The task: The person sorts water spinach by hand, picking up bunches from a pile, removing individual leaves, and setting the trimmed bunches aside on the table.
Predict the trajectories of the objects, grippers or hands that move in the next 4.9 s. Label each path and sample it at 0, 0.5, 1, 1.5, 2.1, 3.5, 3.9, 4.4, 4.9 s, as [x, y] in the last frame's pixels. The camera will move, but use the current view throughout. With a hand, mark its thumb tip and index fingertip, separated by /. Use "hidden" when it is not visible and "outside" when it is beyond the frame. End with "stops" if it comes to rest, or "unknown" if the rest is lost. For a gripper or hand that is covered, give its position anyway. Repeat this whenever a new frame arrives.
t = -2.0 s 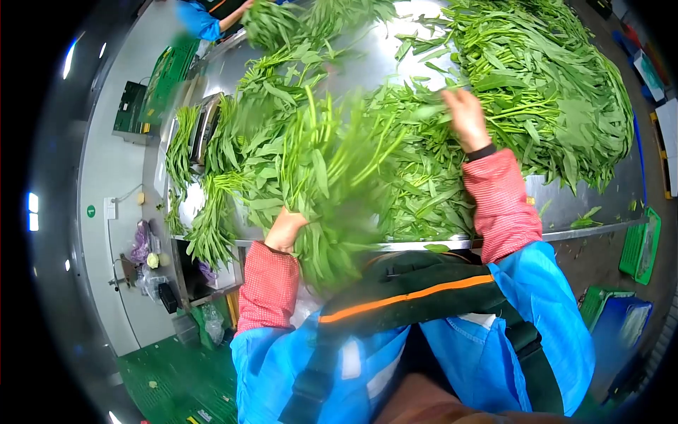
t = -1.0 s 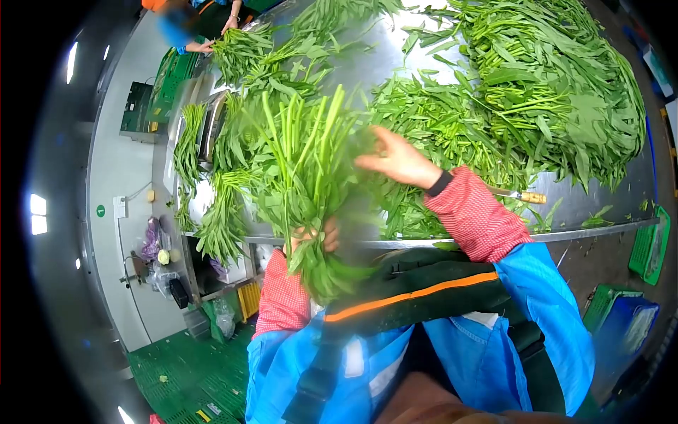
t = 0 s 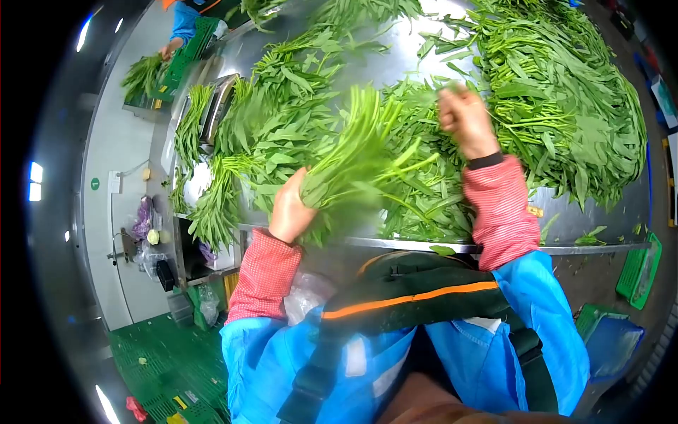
bunch of water spinach: [344, 167] [348, 156] [332, 152] [362, 149] [373, 151] [377, 165] stops
left hand: [320, 190]/[315, 172] [323, 179]/[313, 153] [310, 179]/[296, 158] [324, 181]/[313, 156] [325, 176]/[332, 151] [322, 186]/[328, 163] [327, 184]/[338, 159] [324, 187]/[334, 163] [322, 190]/[334, 164]
right hand: [441, 91]/[440, 92] [381, 146]/[386, 144] [456, 108]/[447, 124] [412, 145]/[407, 148] [402, 156]/[411, 137] [447, 137]/[455, 137] [413, 155]/[428, 150] [411, 158]/[409, 154] [410, 164]/[419, 161]

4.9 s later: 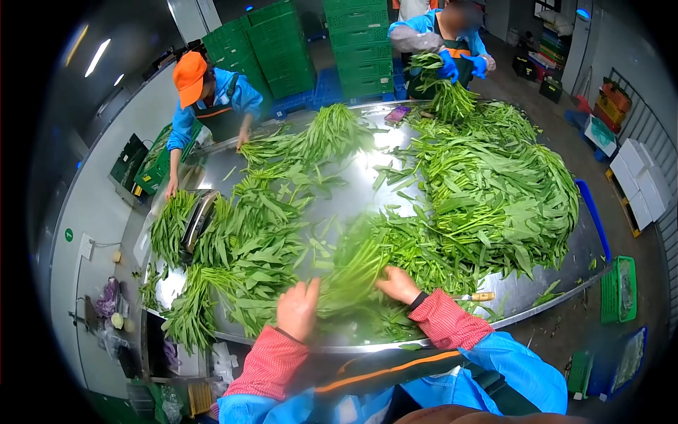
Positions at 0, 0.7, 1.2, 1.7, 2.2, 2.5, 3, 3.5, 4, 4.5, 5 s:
bunch of water spinach: [350, 279] [333, 281] [323, 274] [318, 273] [337, 270] [339, 272] [338, 274] [298, 267] [315, 271] [314, 293] [310, 286]
left hand: [305, 300]/[315, 280] [296, 303]/[303, 280] [289, 299]/[294, 272] [290, 297]/[288, 273] [300, 294]/[305, 270] [301, 297]/[308, 273] [303, 299]/[303, 276] [292, 293]/[282, 274] [308, 292]/[301, 276] [309, 307]/[307, 291] [312, 307]/[313, 292]
right hand: [373, 279]/[380, 276] [403, 252]/[405, 249] [368, 261]/[376, 253] [391, 236]/[397, 236] [362, 255]/[364, 246] [373, 253]/[377, 249] [369, 261]/[373, 245] [406, 230]/[402, 227] [350, 270]/[366, 252] [425, 209]/[427, 227] [372, 246]/[374, 235]

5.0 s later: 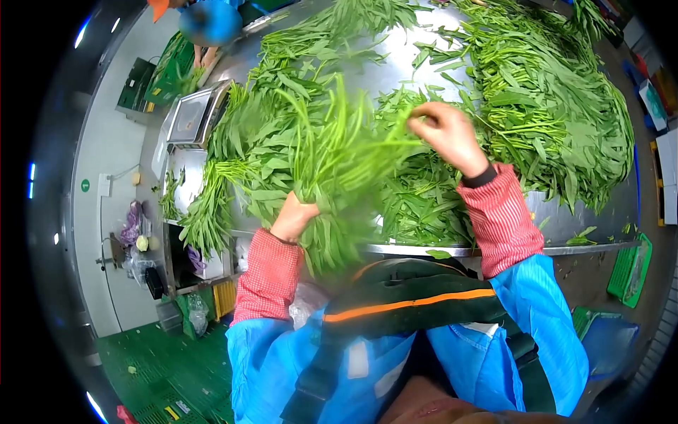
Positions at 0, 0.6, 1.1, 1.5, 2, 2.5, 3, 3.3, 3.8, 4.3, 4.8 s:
bunch of water spinach: [331, 175] [344, 183] [351, 181] [373, 173] [391, 175] [488, 218] [440, 370] [437, 385] [436, 370] [432, 335] [403, 276]
left hand: [332, 202]/[333, 181] [331, 215]/[335, 191] [336, 212]/[340, 188] [343, 213]/[346, 187] [376, 204]/[381, 180] [438, 244]/[451, 223] [417, 353]/[437, 358] [416, 375]/[434, 382] [408, 361]/[429, 364] [393, 326]/[420, 323] [357, 284]/[376, 279]
right hand: [412, 128]/[415, 115] [420, 108]/[419, 98] [413, 134]/[411, 131] [431, 108]/[430, 120] [439, 126]/[429, 124] [541, 278]/[518, 243] [461, 398]/[473, 385] [460, 404]/[471, 391] [465, 388]/[472, 375] [477, 366]/[479, 352] [500, 301]/[498, 286]

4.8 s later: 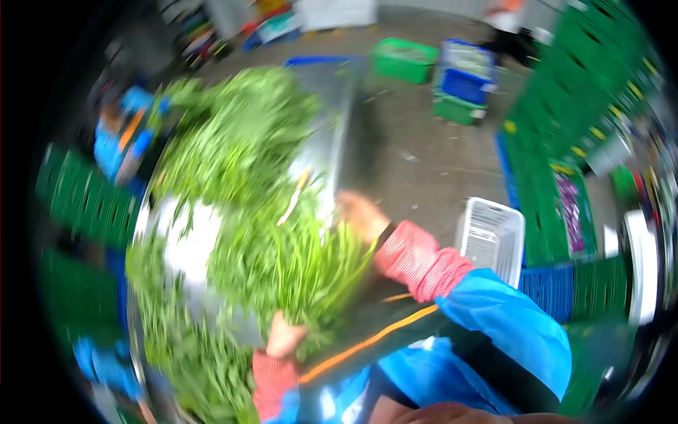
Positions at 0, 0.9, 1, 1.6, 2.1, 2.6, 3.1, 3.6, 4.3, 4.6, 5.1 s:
bunch of water spinach: [307, 281] [217, 288] [223, 293] [221, 338] [229, 302] [248, 282] [246, 279] [204, 303] [128, 342] [142, 412] outside
left hand: [312, 322]/[311, 306] [242, 303]/[231, 296] [252, 308]/[238, 301] [244, 357]/[242, 349] [264, 330]/[243, 317] [286, 318]/[242, 305] [278, 284]/[222, 283] [237, 301]/[225, 293] [226, 347]/[191, 353] [176, 369]/[146, 376] outside
right hand: [340, 194]/[329, 198] [209, 233]/[198, 225] [219, 248]/[209, 244] [252, 266]/[247, 256] [221, 257]/[221, 295] [227, 250]/[223, 274] [223, 253]/[225, 274] [202, 283]/[203, 288] [142, 294]/[117, 293] [141, 380]/[135, 376] [207, 371]/[195, 367]

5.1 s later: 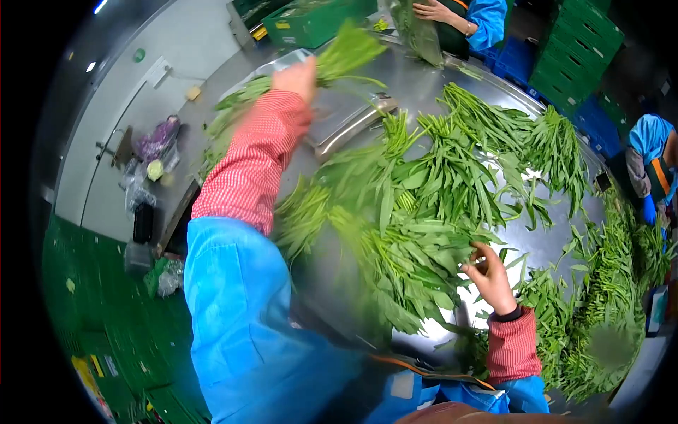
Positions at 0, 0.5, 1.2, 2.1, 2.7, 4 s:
bunch of water spinach: [307, 74] [312, 100] [345, 159] stops
bunch of water spinach: hidden hidden [607, 368] [609, 355] [627, 345] [591, 360]
left hand: [309, 84]/[307, 64] [324, 98]/[299, 80] [479, 356]/[489, 339] [523, 394]/[532, 382] [550, 399]/[561, 384] [583, 355]/[585, 354]
right hand: [465, 268]/[474, 244] [480, 282]/[487, 267] [592, 369]/[605, 355] [591, 358]/[614, 338] [620, 360]/[631, 348] [606, 353]/[609, 353]

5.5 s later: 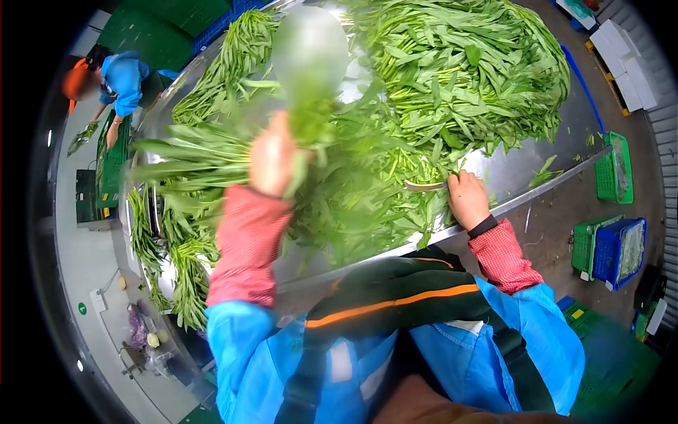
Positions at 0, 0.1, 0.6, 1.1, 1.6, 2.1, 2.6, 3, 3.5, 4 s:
bunch of water spinach: [260, 154] [291, 163] [312, 168] [313, 176] [247, 176] [240, 187] [299, 166] [277, 174] [285, 182] [263, 193]
curved knife with wooden handle: [443, 185] [440, 187] [369, 169] [378, 185] [381, 185] [387, 183] [387, 183] [387, 183] hidden hidden
left hand: [307, 149]/[293, 116] [326, 164]/[319, 146] [341, 176]/[333, 166] [341, 174]/[334, 168] [245, 149]/[242, 133] [192, 146]/[204, 136] [328, 213]/[295, 174] [271, 185]/[237, 160] [248, 212]/[248, 185] [252, 219]/[232, 198]
right hand: [454, 188]/[455, 182] [455, 185]/[454, 180] [388, 189]/[386, 174] [391, 196]/[393, 194] [420, 200]/[425, 160] [261, 215]/[251, 146] [295, 179]/[287, 171] [336, 200]/[335, 183] [343, 157]/[341, 143] [346, 130]/[345, 122]

